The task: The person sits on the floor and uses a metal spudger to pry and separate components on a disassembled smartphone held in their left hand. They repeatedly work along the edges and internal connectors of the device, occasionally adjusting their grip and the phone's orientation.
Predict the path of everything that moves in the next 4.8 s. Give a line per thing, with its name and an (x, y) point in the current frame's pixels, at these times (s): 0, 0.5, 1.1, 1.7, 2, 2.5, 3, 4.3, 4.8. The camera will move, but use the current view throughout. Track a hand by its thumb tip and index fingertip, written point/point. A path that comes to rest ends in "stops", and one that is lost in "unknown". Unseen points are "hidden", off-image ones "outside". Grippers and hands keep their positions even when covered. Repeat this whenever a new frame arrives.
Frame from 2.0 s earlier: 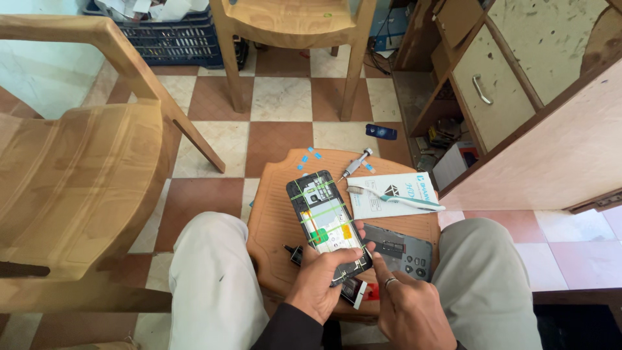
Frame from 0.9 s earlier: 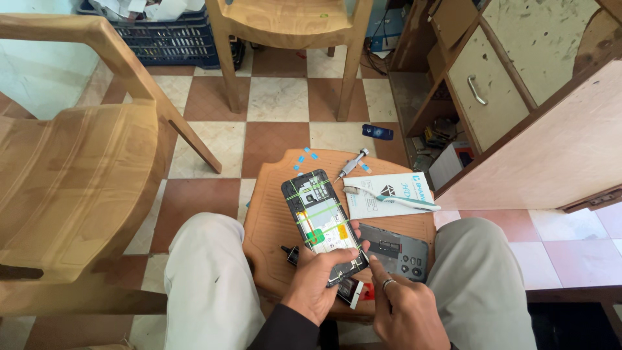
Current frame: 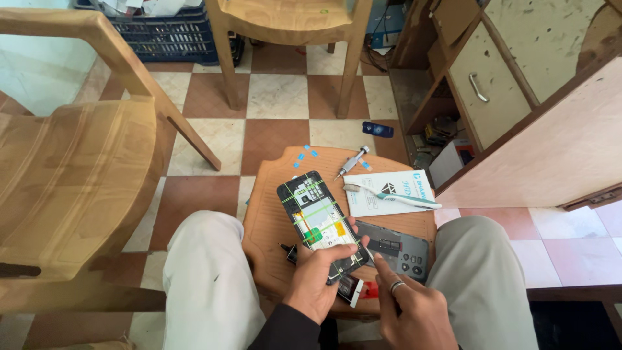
opened smartphone with green rubber bands: (323, 226) (323, 225) (327, 224) (330, 228) (326, 223) (325, 225) (325, 225) (326, 221) (341, 228)
metal tweezers: (379, 270) (378, 271) (377, 269) (378, 269) (380, 277) (381, 272) (377, 269) (385, 272) (416, 277)
left hand: (354, 250)/(342, 214) (356, 250)/(343, 214) (356, 256)/(352, 221) (359, 257)/(358, 225) (355, 247)/(353, 218) (354, 245)/(346, 215) (359, 252)/(350, 220) (347, 234)/(353, 214) (348, 242)/(363, 223)
right hand: (381, 280)/(377, 255) (378, 280)/(374, 256) (382, 284)/(374, 256) (382, 281)/(373, 251) (378, 278)/(376, 249) (383, 283)/(377, 254) (382, 285)/(372, 250) (380, 275)/(384, 251) (371, 290)/(379, 262)

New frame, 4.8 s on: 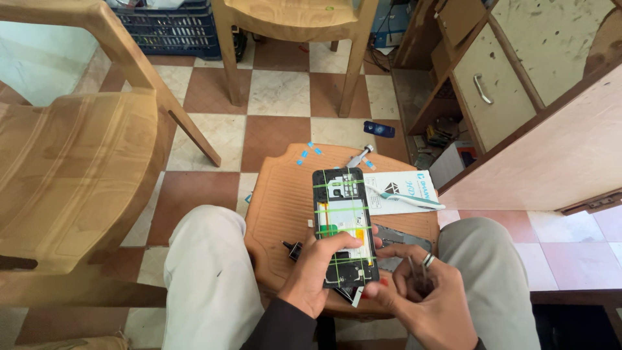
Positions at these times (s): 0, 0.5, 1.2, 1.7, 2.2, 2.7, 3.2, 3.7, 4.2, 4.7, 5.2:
opened smartphone with green rubber bands: (345, 227) (346, 230) (342, 228) (338, 233) (339, 234) (335, 238) (340, 239) (337, 239) stops
metal tweezers: (419, 277) (419, 277) (419, 268) (392, 285) (391, 284) (383, 286) (391, 294) (391, 295) (393, 290) stops
left hand: (353, 240)/(367, 222) (364, 253)/(371, 226) (361, 266)/(366, 230) (351, 269)/(357, 238) (352, 270)/(359, 239) (349, 267)/(355, 242) (352, 266)/(359, 241) (349, 268)/(356, 240) (350, 270)/(356, 236) (347, 267)/(353, 234) (342, 267)/(354, 236)
right hand: (374, 289)/(382, 262) (370, 290)/(381, 267) (410, 275)/(406, 242) (386, 294)/(381, 269) (393, 295)/(382, 269) (401, 310)/(380, 273) (384, 301)/(389, 290) (383, 297)/(387, 287) (389, 293)/(391, 286) stops

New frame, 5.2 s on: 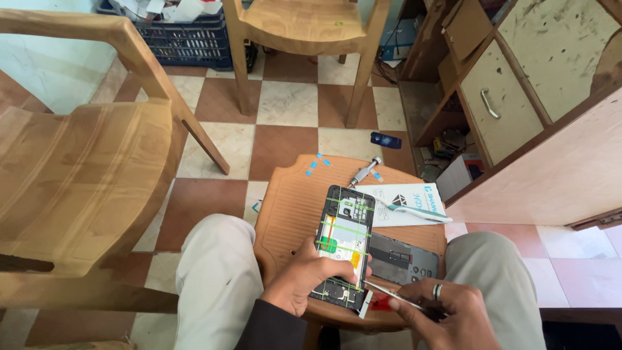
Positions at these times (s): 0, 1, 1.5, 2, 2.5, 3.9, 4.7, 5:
right hand: (395, 301)/(401, 297) (389, 303)/(410, 303) (387, 306)/(415, 308) (394, 298)/(408, 302) (393, 305)/(409, 301) (395, 297)/(407, 307) (395, 306)/(408, 301) (396, 296)/(399, 293)

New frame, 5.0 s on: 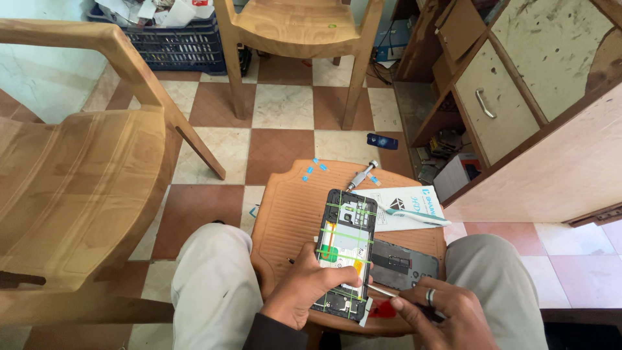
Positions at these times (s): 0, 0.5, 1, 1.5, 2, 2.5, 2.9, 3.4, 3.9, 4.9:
left hand: (355, 277)/(362, 253) (354, 273)/(360, 253) (359, 277)/(361, 260) (356, 273)/(359, 255) (357, 272)/(359, 255) (358, 276)/(360, 259) (357, 275)/(358, 256) (362, 282)/(365, 266) (364, 281)/(364, 261) (362, 272)/(362, 256)
right hand: (396, 301)/(399, 297) (391, 302)/(398, 297) (395, 291)/(415, 312) (393, 302)/(401, 294) (395, 297)/(398, 290) (393, 297)/(398, 293) (391, 308)/(397, 293) (395, 292)/(415, 317) (395, 298)/(398, 293) (394, 302)/(400, 285)

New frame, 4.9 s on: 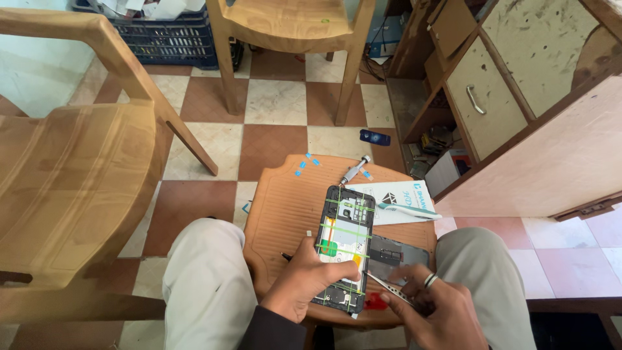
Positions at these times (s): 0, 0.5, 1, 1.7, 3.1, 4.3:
left hand: (355, 267)/(356, 252) (356, 270)/(356, 256) (353, 270)/(354, 255) (355, 278)/(353, 234) (357, 278)/(346, 222) (352, 268)/(345, 219)
right hand: (387, 298)/(393, 280) (385, 299)/(392, 283) (384, 299)/(392, 287) (392, 285)/(401, 291) (385, 297)/(395, 290) (385, 293)/(391, 298)

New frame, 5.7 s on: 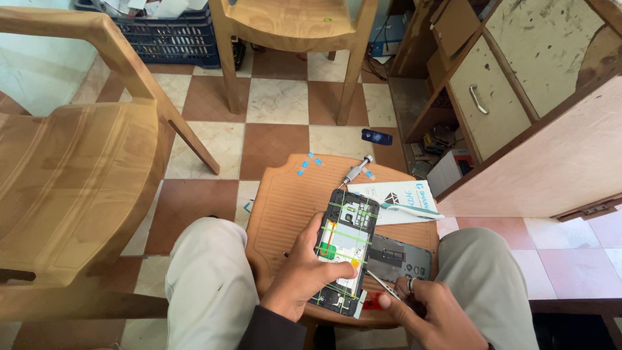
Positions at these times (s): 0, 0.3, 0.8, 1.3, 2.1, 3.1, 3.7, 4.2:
opened smartphone with green rubber bands: (344, 252) (338, 245) (288, 220) (299, 226) (303, 220) (303, 220) (303, 220) (310, 212)
metal tweezers: (390, 291) (409, 267) (401, 267) (393, 273) (382, 311) (401, 284) (418, 273) (408, 273)
left hand: (354, 269)/(348, 221) (350, 257)/(342, 219) (292, 227)/(281, 201) (301, 232)/(284, 208) (349, 310)/(355, 297) (250, 259)/(244, 260) (301, 232)/(271, 208) (316, 221)/(293, 200)
right hand: (387, 294)/(401, 307) (410, 277)/(411, 294) (404, 274)/(398, 286) (397, 275)/(394, 285) (380, 313)/(378, 309) (411, 300)/(409, 290) (424, 281)/(420, 273) (415, 281)/(410, 272)

